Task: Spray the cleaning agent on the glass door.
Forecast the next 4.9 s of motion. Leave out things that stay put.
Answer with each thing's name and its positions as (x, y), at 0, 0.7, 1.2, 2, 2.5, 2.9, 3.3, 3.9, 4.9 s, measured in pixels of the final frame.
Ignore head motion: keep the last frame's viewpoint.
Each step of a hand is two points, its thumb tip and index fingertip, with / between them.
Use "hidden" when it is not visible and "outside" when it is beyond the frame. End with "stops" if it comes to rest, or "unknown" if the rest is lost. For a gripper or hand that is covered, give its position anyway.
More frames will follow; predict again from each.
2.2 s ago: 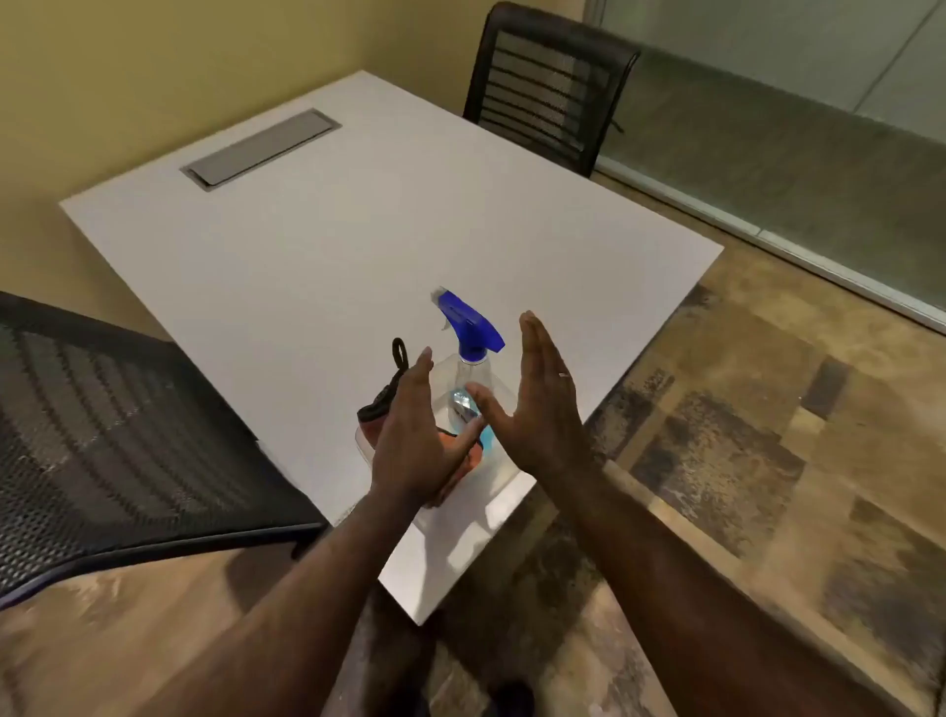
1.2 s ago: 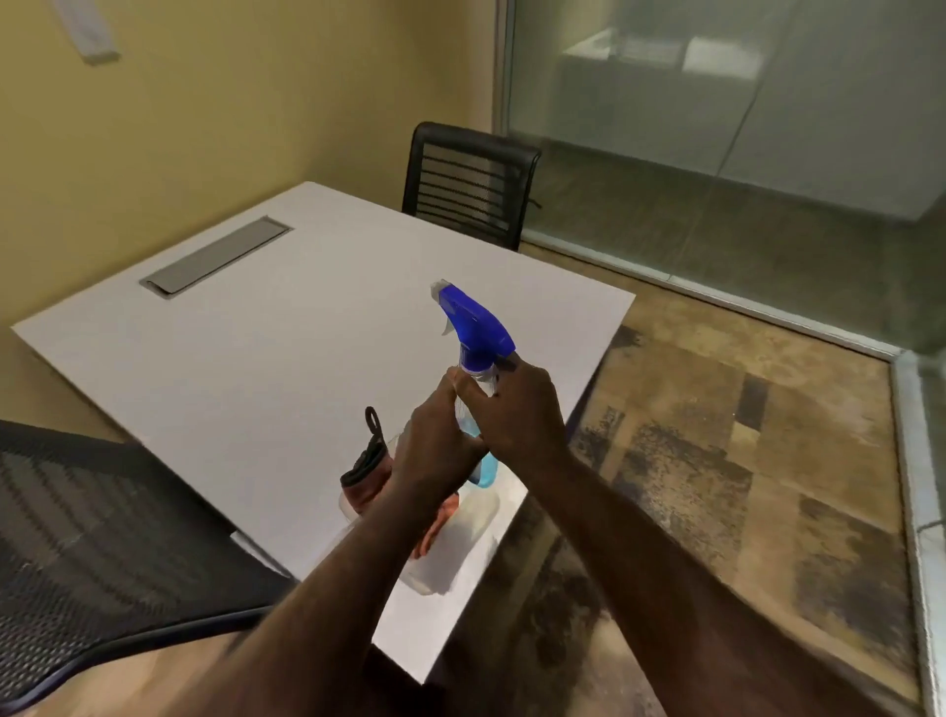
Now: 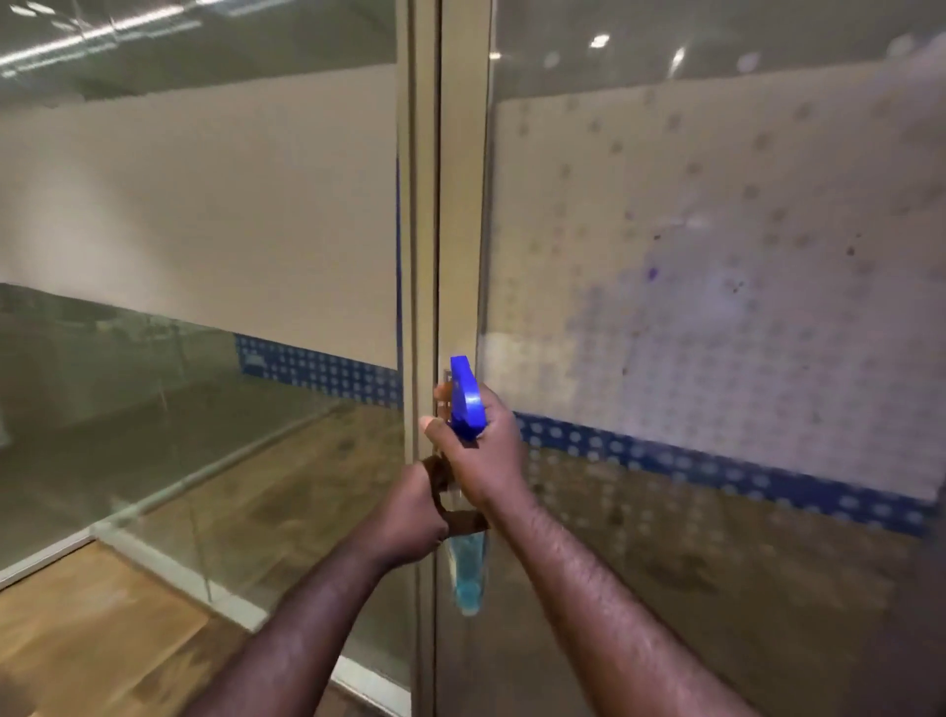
clear spray bottle with blue trigger head: (467, 488) (611, 409) (569, 373) (648, 327) (742, 297) (833, 293) outside (888, 438) (677, 418)
left hand: (486, 522)/(489, 462) (619, 424)/(627, 397) (580, 380)/(590, 357) (653, 332)/(670, 312) (753, 317)/(769, 289) (821, 316)/(861, 286) outside (906, 466)/(914, 431) (692, 441)/(694, 409)
right hand: (423, 419)/(438, 396) (593, 339)/(603, 342) (552, 307)/(563, 310) (641, 256)/(649, 260) (744, 224)/(753, 229) (843, 212)/(852, 217) outside (882, 360)/(892, 361) (666, 358)/(671, 353)

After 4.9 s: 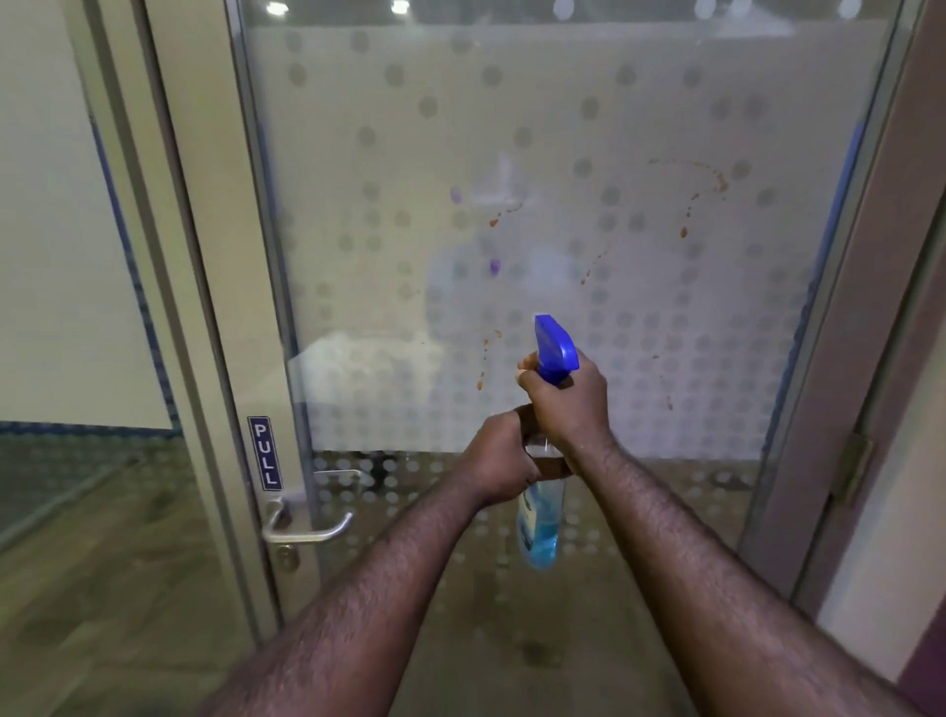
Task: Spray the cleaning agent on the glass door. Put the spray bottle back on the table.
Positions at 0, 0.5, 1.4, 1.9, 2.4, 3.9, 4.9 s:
clear spray bottle with blue trigger head: (545, 446) (466, 448) (286, 574) outside hidden hidden hidden
left hand: (566, 472)/(562, 434) (476, 470)/(478, 430) (303, 602)/(286, 548) outside unknown
right hand: (524, 376)/(528, 369) (439, 383)/(442, 373) (223, 530)/(226, 512) outside unknown

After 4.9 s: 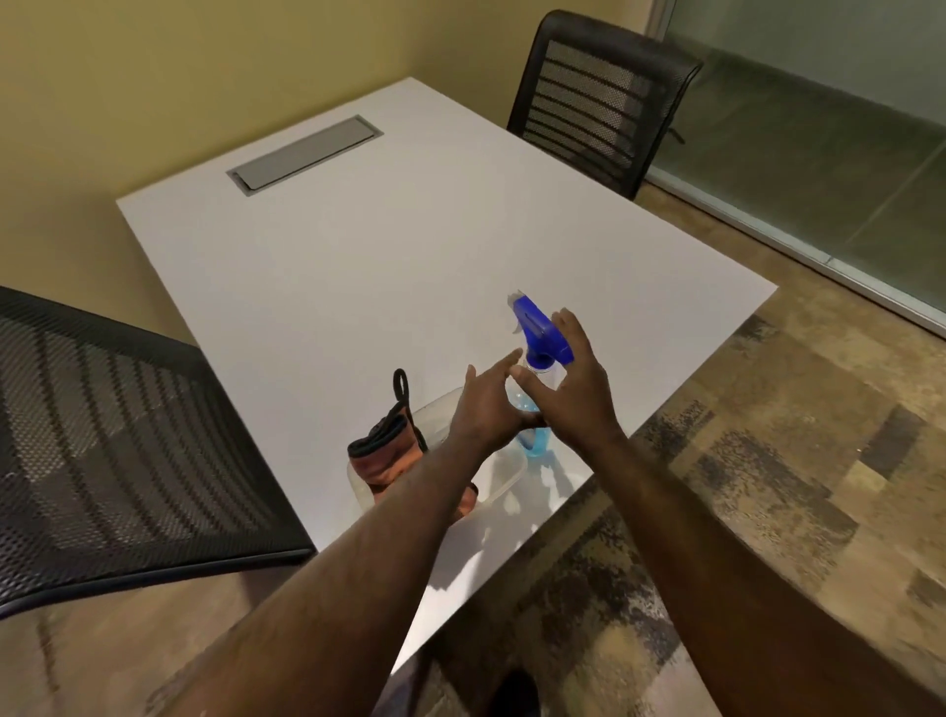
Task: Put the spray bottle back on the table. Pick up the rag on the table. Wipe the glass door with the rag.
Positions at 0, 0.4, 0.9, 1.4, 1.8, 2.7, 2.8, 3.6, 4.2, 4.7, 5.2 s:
orange rag with black trim: (399, 463) (399, 463) (405, 482) (410, 480) (406, 451) outside hidden hidden hidden hidden hidden
left hand: (555, 407)/(521, 356) (424, 428)/(409, 389) (388, 458)/(373, 432) (384, 450)/(376, 438) (354, 427)/(345, 415) outside unknown
right hand: (512, 373)/(556, 317) (459, 454)/(500, 413) (400, 501)/(444, 488) (428, 487)/(441, 484) (434, 464)/(458, 455) unknown

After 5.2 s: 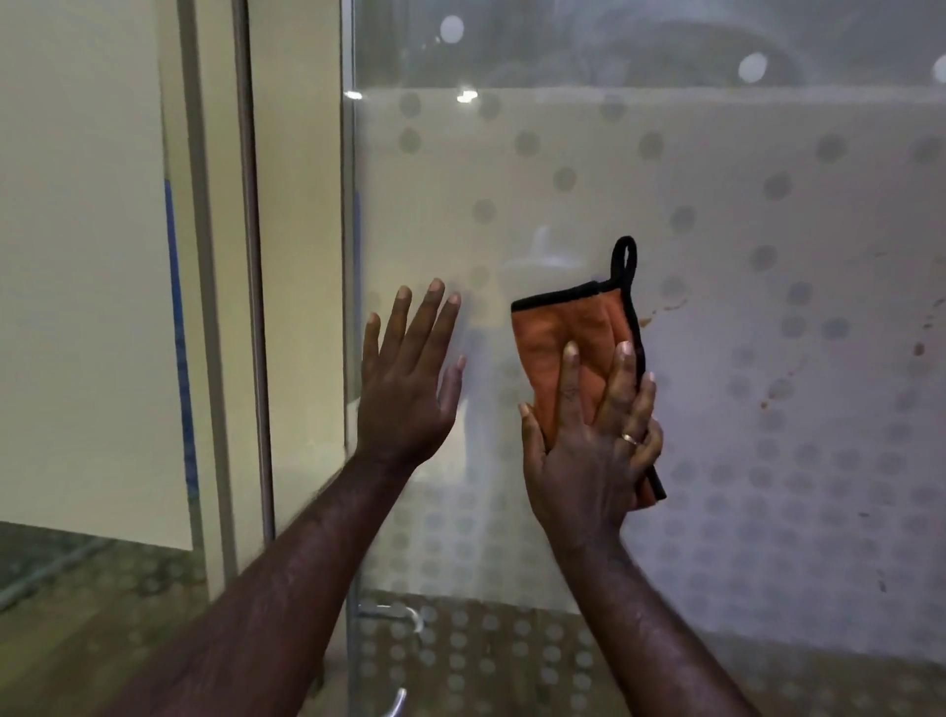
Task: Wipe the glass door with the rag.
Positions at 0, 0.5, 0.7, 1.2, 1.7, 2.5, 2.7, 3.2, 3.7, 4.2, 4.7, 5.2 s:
orange rag with black trim: (582, 377) (551, 435) (603, 408) (577, 419) (619, 475) (490, 503) (632, 533) (535, 563) (508, 559) (716, 566) (795, 624) (867, 635)
left hand: (454, 356)/(446, 295) (448, 359)/(445, 306) (440, 356)/(440, 304) (442, 366)/(440, 314) (440, 383)/(437, 331) (432, 417)/(426, 365) (425, 428)/(421, 376) (407, 434)/(403, 377) (423, 445)/(419, 387) (514, 454)/(505, 394) (578, 470)/(570, 406) (602, 475)/(591, 410)
right hand: (531, 403)/(584, 348) (548, 470)/(563, 411) (547, 441)/(579, 387) (547, 451)/(572, 393) (562, 520)/(590, 462) (500, 539)/(500, 491) (588, 573)/(626, 529) (514, 592)/(539, 553) (513, 593)/(530, 550) (667, 584)/(718, 555) (740, 654)/(782, 613) (811, 664)/(871, 630)

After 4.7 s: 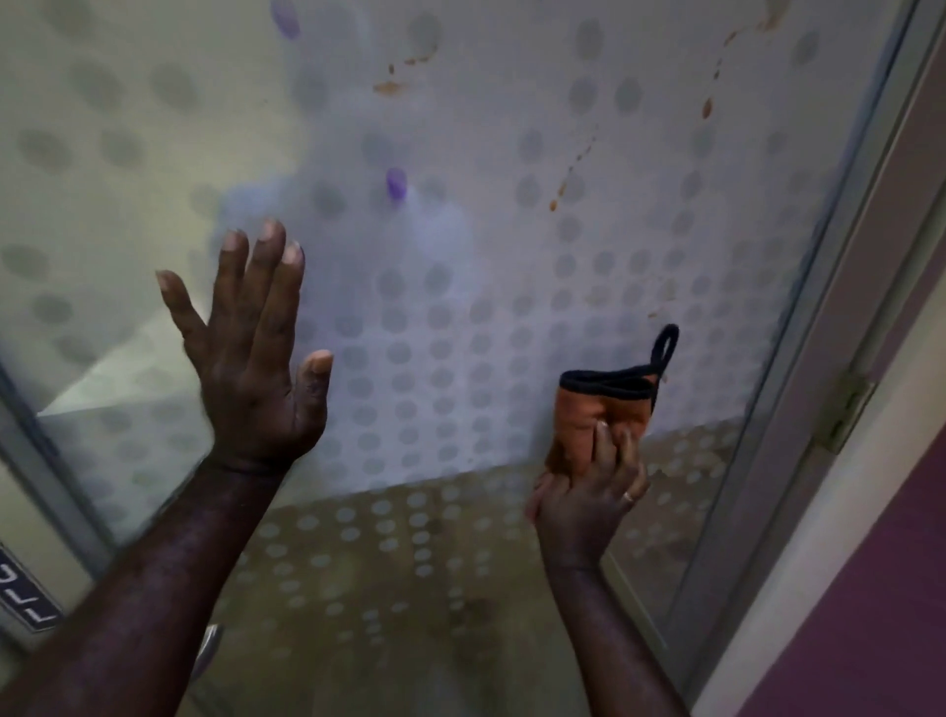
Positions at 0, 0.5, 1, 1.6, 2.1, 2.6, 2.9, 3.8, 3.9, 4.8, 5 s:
orange rag with black trim: (596, 432) (652, 422) (719, 432) (592, 302) (551, 273) (503, 225) (596, 189) (349, 27) (469, 48) (202, 57) outside
left hand: (325, 332)/(290, 239) (358, 332)/(323, 240) (414, 337)/(388, 250) (412, 326)/(377, 237) (363, 316)/(313, 235) (246, 309)/(153, 221) (182, 296)/(71, 202) (196, 306)/(106, 214) stops
right hand: (552, 472)/(585, 426) (611, 458)/(655, 417) (670, 446)/(711, 416) (595, 337)/(607, 278) (560, 324)/(549, 259) (524, 277)/(517, 189) (558, 258)/(601, 174) (376, 125)/outside (428, 133)/(472, 6) (255, 131)/outside (403, 85)/outside

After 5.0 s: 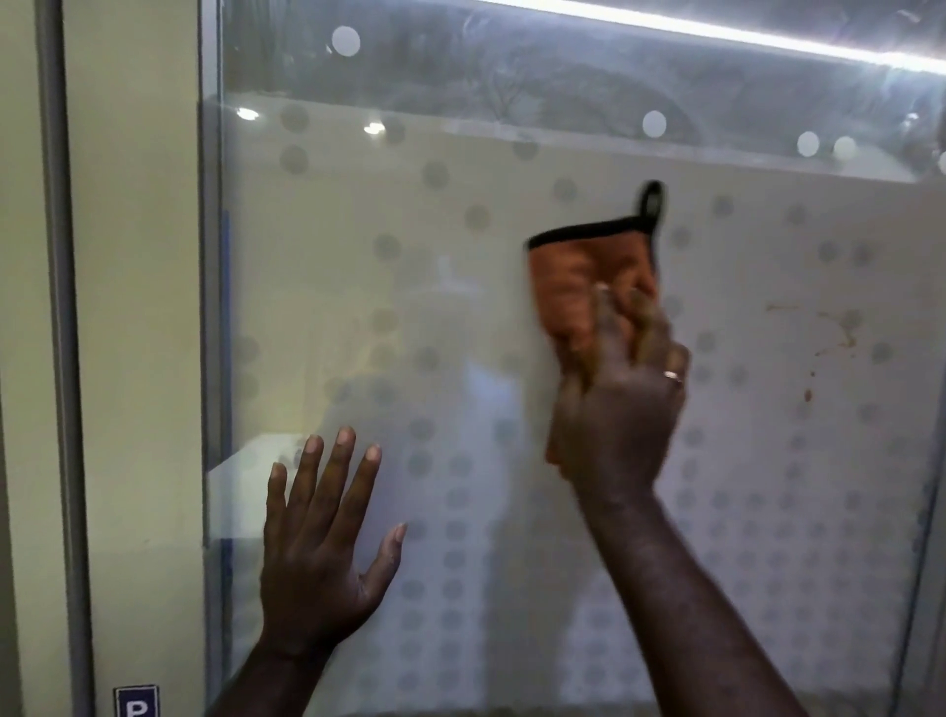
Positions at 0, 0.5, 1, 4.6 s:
orange rag with black trim: (596, 318) (512, 249) (364, 306) (785, 604)
left hand: (400, 514)/(370, 440) (394, 515)/(366, 443) (390, 523)/(357, 447) (391, 536)/(359, 447)
right hand: (583, 373)/(614, 298) (520, 303)/(513, 229) (415, 314)/(368, 275) (752, 633)/(813, 599)

